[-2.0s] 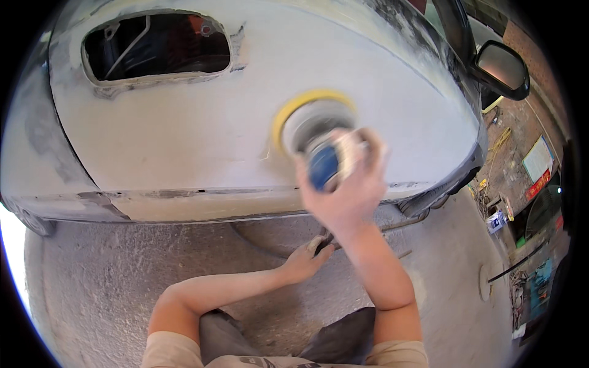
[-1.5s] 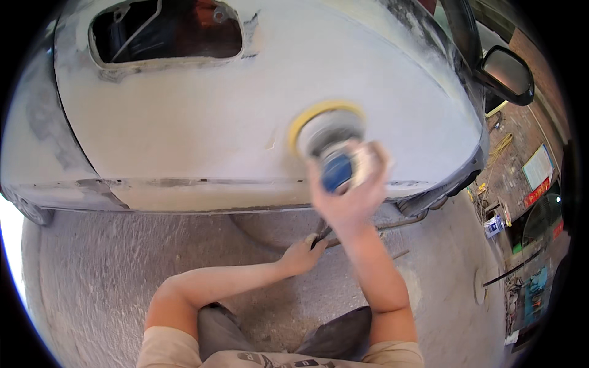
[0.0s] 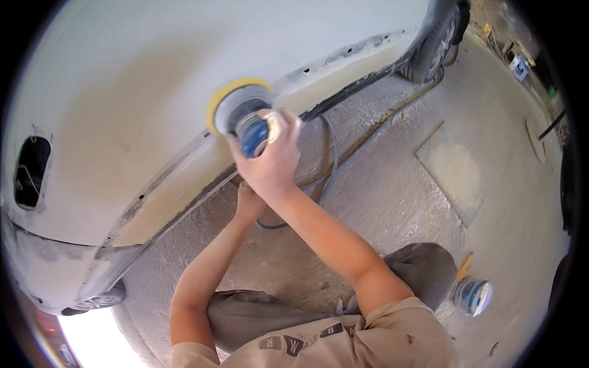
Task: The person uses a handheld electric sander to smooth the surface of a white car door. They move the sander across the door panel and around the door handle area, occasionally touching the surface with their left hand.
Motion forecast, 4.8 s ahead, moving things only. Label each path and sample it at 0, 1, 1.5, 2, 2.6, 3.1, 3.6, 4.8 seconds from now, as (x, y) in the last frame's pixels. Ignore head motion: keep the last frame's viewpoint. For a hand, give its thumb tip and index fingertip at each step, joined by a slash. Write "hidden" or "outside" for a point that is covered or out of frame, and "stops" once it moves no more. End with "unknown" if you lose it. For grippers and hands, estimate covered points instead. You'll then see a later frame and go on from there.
blue orbital sander with yellow pad: (246, 118) (281, 110) (284, 114) (284, 115) (316, 90) (332, 79) (337, 76) (358, 70)
gray air hose: (333, 170) (327, 180) (327, 182) (324, 186) (326, 181) (327, 180) (325, 182) (334, 177)
left hand: (273, 184)/(267, 169) (274, 173)/(264, 158) (282, 170)/(270, 151) (280, 170)/(272, 158) (283, 162)/(277, 146) (294, 146)/(288, 146) (297, 145)/(292, 143) (316, 133)/(308, 133)
right hand: (230, 140)/(260, 114) (263, 122)/(298, 112) (266, 123)/(298, 112) (274, 122)/(303, 113) (301, 96)/(330, 94) (320, 83)/(343, 85) (328, 80)/(349, 80) (352, 68)/(369, 74)

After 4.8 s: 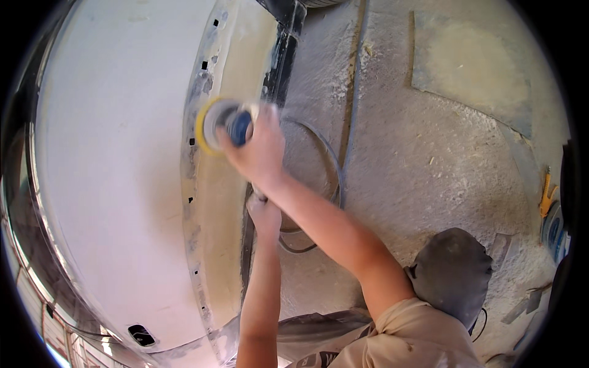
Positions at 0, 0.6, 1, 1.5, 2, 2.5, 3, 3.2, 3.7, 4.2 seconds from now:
blue orbital sander with yellow pad: (228, 125) (229, 81) (229, 74) (228, 80) (227, 94) (228, 102) (230, 92) (229, 73) (248, 43) (249, 27)
gray air hose: (341, 189) (340, 173) (341, 167) (340, 169) (341, 177) (341, 178) (341, 174) (339, 167) (310, 229) (309, 219)
left hand: (277, 184)/(275, 186) (274, 159)/(277, 164) (277, 151)/(279, 155) (282, 155)/(280, 158) (283, 164)/(280, 166) (284, 168)/(280, 173) (285, 156)/(282, 160) (282, 147)/(280, 149) (286, 120)/(287, 121) (286, 107)/(281, 106)
right hand: (223, 132)/(243, 110) (226, 86)/(251, 69) (225, 81)/(250, 62) (222, 88)/(246, 68) (223, 102)/(244, 82) (223, 106)/(245, 85) (224, 96)/(248, 74) (225, 78)/(251, 57) (243, 44)/(269, 31) (244, 26)/(270, 18)

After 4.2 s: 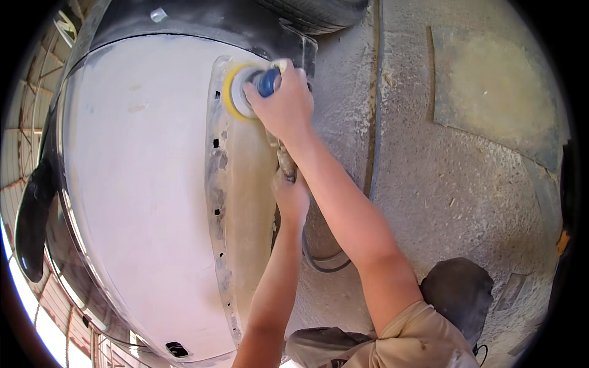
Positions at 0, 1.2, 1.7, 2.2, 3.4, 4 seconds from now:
blue orbital sander with yellow pad: (255, 88) (256, 70) (264, 70) (267, 75) (263, 82) (257, 180)
gray air hose: (327, 270) (323, 264) (325, 262) (327, 264) (327, 267) (327, 282)
left hand: (304, 164)/(301, 159) (303, 147)/(304, 150) (304, 150)/(305, 150) (304, 152)/(303, 149) (305, 163)/(300, 159) (316, 221)/(313, 228)
right hand: (249, 89)/(276, 73) (255, 68)/(283, 53) (259, 70)/(288, 54) (261, 71)/(288, 59) (255, 83)/(283, 69) (256, 190)/(273, 162)

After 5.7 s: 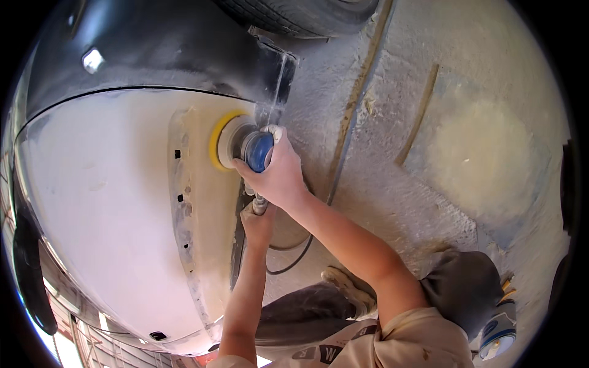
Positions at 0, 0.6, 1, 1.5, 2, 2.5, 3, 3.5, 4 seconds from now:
blue orbital sander with yellow pad: (244, 144) (249, 124) (249, 128) (249, 138) (249, 133) (246, 125) (243, 131) (236, 138) (241, 142)
left hand: (273, 195)/(273, 201) (265, 192)/(264, 192) (269, 193)/(267, 191) (270, 199)/(267, 198) (269, 195)/(268, 198) (265, 196)/(262, 198) (262, 198)/(257, 196) (265, 200)/(263, 198) (270, 198)/(267, 197)
right hand: (239, 159)/(268, 128) (241, 143)/(272, 116) (242, 146)/(271, 120) (242, 152)/(270, 125) (240, 151)/(269, 124) (238, 146)/(269, 117) (235, 152)/(265, 124) (232, 157)/(259, 126) (234, 157)/(264, 130)

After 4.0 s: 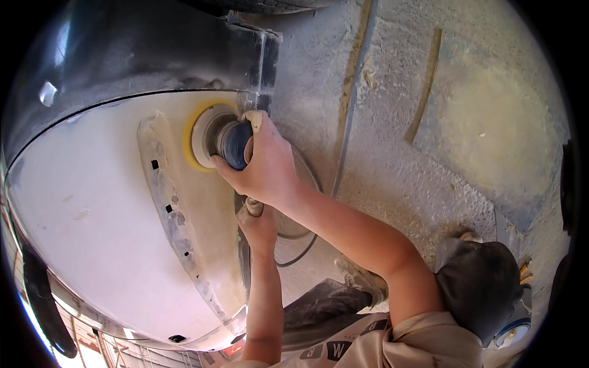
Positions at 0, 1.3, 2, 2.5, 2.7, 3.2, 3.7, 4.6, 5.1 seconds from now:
blue orbital sander with yellow pad: (224, 139) (230, 123) (223, 130) (192, 131) (203, 152) (198, 140) (194, 131) (205, 117) (187, 123)
left hand: (268, 193)/(265, 192) (266, 188)/(266, 193) (261, 196)/(258, 192) (256, 190)/(256, 187) (263, 198)/(264, 197) (260, 190)/(258, 186) (259, 185)/(260, 185) (266, 180)/(267, 182) (259, 180)/(260, 182)
right hand: (219, 156)/(247, 121) (226, 143)/(255, 109) (219, 151)/(248, 115) (196, 158)/(215, 114) (201, 170)/(222, 129) (197, 163)/(219, 121) (193, 152)/(215, 110) (202, 139)/(228, 100) (187, 142)/(212, 99)

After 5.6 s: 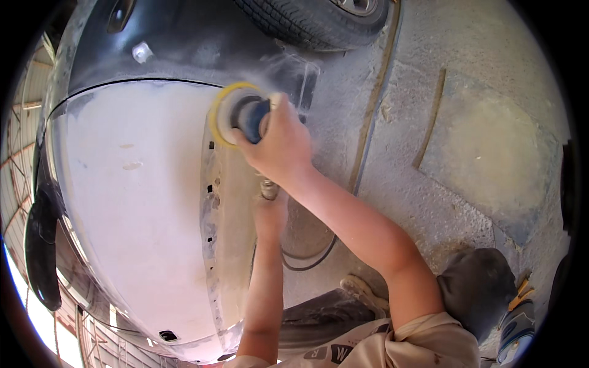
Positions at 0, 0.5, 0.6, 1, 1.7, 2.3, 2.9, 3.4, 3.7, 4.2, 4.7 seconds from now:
blue orbital sander with yellow pad: (244, 117) (247, 120) (227, 113) (250, 132) (261, 127) (263, 141) (273, 130) (267, 143) (266, 167) (268, 162) (263, 161)
left hand: (284, 180)/(283, 187) (280, 185)/(279, 190) (273, 183)/(272, 188) (284, 195)/(282, 197) (287, 191)/(283, 190) (287, 201)/(285, 203) (285, 199)/(279, 197) (285, 208)/(281, 209) (287, 217)/(283, 215) (287, 214)/(283, 215) (287, 209)/(284, 204)
right hand: (240, 132)/(268, 105) (241, 133)/(271, 105) (224, 130)/(252, 99) (245, 147)/(274, 124) (256, 141)/(283, 118) (258, 152)/(286, 129) (264, 143)/(293, 124) (260, 159)/(286, 134) (259, 181)/(282, 155) (259, 176)/(285, 148) (253, 177)/(278, 149)

